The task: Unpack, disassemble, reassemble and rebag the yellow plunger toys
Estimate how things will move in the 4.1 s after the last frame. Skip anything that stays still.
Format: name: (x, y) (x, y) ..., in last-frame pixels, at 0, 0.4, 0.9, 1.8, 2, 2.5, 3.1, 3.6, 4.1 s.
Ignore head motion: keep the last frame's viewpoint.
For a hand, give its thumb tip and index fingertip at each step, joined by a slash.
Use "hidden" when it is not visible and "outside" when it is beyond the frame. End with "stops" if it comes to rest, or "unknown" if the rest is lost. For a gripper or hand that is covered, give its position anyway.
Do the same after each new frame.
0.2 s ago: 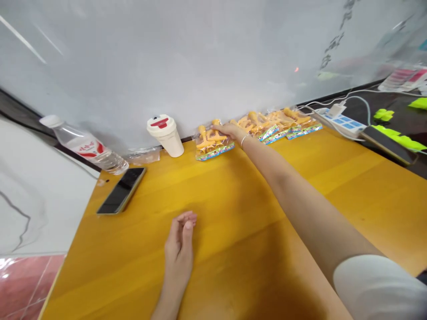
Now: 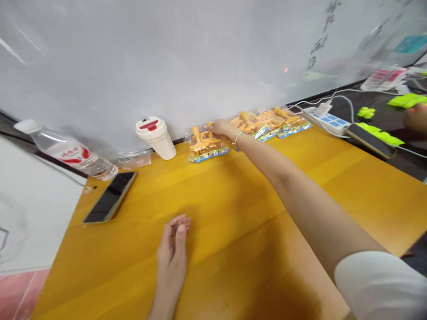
clear bag of yellow plunger toys: (242, 125) (237, 133) (230, 137) stops
clear toy bag with colorful header: (290, 122) (290, 122) (290, 122) (294, 126) (302, 147) (211, 225) (205, 228) stops
left hand: (182, 223)/(184, 219) (182, 222)/(184, 218) (182, 222)/(183, 219) (180, 221)/(180, 217) (182, 220)/(182, 215) (164, 220)/(167, 218) (152, 223)/(155, 226) (168, 226)/(167, 233) (166, 225)/(168, 232)
right hand: (206, 127)/(214, 129) (238, 122)/(240, 121) (252, 121)/(258, 120) (294, 129)/(296, 128) (294, 149)/(297, 148) (185, 257)/(183, 229) (228, 206)/(239, 210) (226, 215)/(218, 203) (219, 222)/(213, 207)

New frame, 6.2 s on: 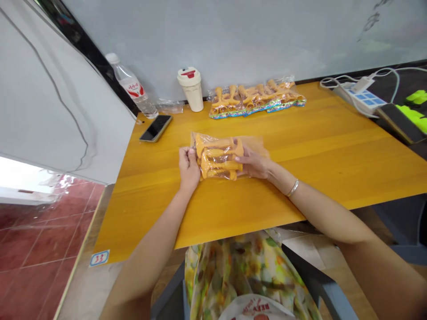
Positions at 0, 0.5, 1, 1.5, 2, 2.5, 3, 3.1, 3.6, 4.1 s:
left hand: (192, 147)/(194, 154) (192, 146)/(193, 153) (187, 147)/(184, 148) (187, 149)/(185, 147) (187, 148)/(186, 147) (187, 146)/(184, 147) (186, 147)/(183, 147) (186, 147)/(183, 147) (187, 146)/(183, 147) (180, 143)/(176, 145)
right hand: (231, 159)/(227, 143) (232, 159)/(229, 143) (235, 155)/(232, 144) (235, 155)/(229, 147) (233, 156)/(228, 145) (233, 153)/(227, 148) (233, 149)/(227, 147) (233, 153)/(226, 148) (232, 157)/(226, 150) (234, 153)/(228, 147)

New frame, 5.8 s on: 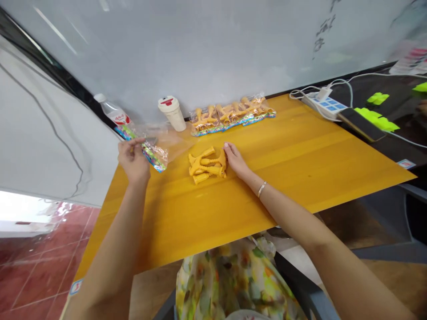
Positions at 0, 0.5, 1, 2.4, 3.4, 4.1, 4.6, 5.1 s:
clear toy bag with colorful header: (157, 147) (194, 80) (225, 115) stops
yellow plunger toy: hidden hidden hidden (211, 161) (210, 165) (200, 159) (194, 157) (194, 157)
left hand: (138, 146)/(144, 141) (164, 78)/(168, 74) (191, 114)/(190, 108) (179, 145)/(177, 150) (199, 159)/(198, 155) (192, 165)/(189, 160) (191, 175)/(192, 166) (196, 180)/(197, 175)
right hand: (223, 144)/(222, 145) (227, 143)/(224, 144) (226, 142)/(222, 144) (220, 144)/(216, 151) (215, 149)/(213, 154) (215, 149)/(216, 148) (213, 154)/(214, 153) (204, 184)/(202, 180)

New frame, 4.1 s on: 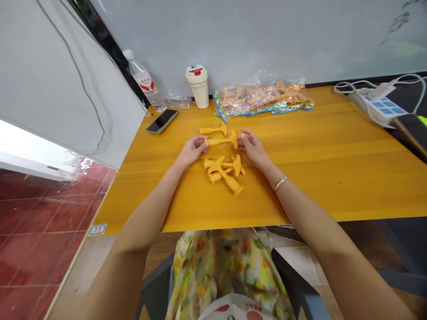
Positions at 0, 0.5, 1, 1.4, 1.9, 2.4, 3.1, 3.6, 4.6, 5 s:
yellow plunger toy: (222, 164) (222, 164) (217, 157) (216, 150) (216, 144) stops
yellow plunger toy: (227, 177) (227, 177) (227, 177) (227, 177) (233, 186) (225, 173) (219, 149) (214, 151) (212, 156) (212, 156)
left hand: (211, 145)/(209, 140) (210, 154)/(211, 146) (213, 161)/(214, 157) (210, 153)/(209, 146) (207, 149)/(205, 141) (204, 139)/(197, 133) (217, 154)/(216, 146) (212, 153)/(212, 147) (203, 140)/(202, 137) (206, 142)/(205, 140)
right hand: (239, 132)/(239, 132) (236, 137)/(236, 137) (221, 166)/(219, 162) (222, 174)/(221, 163) (218, 182)/(215, 172) (221, 157)/(218, 154) (233, 143)/(237, 140) (219, 179)/(218, 174) (230, 147)/(230, 137) (229, 148)/(227, 140)

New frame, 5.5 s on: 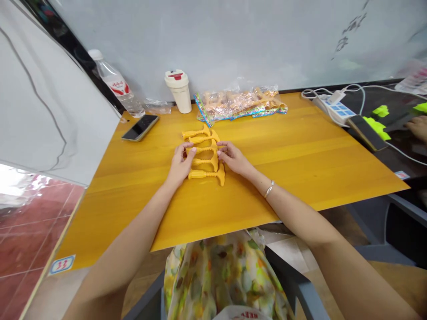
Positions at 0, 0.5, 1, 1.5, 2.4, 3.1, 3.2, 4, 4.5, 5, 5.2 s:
yellow plunger toy: (204, 139) (204, 139) (204, 138) (198, 140) (201, 139) (201, 139) (201, 139) (200, 139) (199, 140) (198, 139) (195, 140)
yellow plunger toy: (202, 149) (203, 149) (199, 152) (199, 152) (195, 154) (197, 155) (197, 155) (201, 155) (197, 157) stops
left hand: (194, 149)/(193, 146) (194, 149)/(194, 146) (189, 146)/(188, 143) (184, 141)/(184, 139) (191, 154)/(187, 152) (189, 153)/(188, 149) (189, 152)/(187, 150) (189, 146)/(190, 143) (183, 141)/(186, 145) (182, 140)/(189, 144) (178, 139)/(184, 144)
right hand: (216, 152)/(215, 146) (216, 152)/(215, 147) (218, 149)/(218, 139) (214, 149)/(211, 141) (212, 155)/(207, 155) (216, 152)/(212, 149) (216, 152)/(212, 149) (217, 150)/(213, 144) (214, 155)/(210, 153) stops

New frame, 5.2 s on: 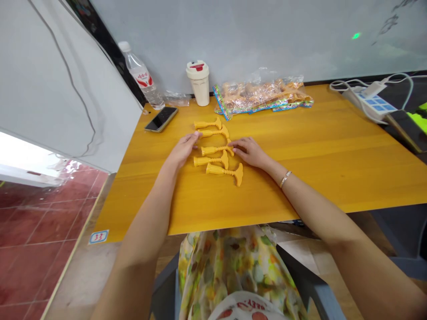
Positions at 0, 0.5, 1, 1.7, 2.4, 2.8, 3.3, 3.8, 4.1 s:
yellow plunger toy: (215, 132) (214, 134) (211, 135) (202, 132) stops
yellow plunger toy: (218, 149) (217, 149) (217, 149) (217, 149) (216, 149) (198, 140) stops
yellow plunger toy: (211, 160) (211, 160) (211, 160) (211, 160) (211, 160) (211, 160) (211, 160) (213, 163) (196, 150)
left hand: (199, 131)/(203, 136) (201, 138)/(201, 136) (197, 138)/(190, 135) (188, 135)/(183, 135) (207, 151)/(207, 145) (192, 144)/(189, 138) (209, 154)/(206, 151) (208, 165)/(214, 163) (192, 154)/(196, 151)

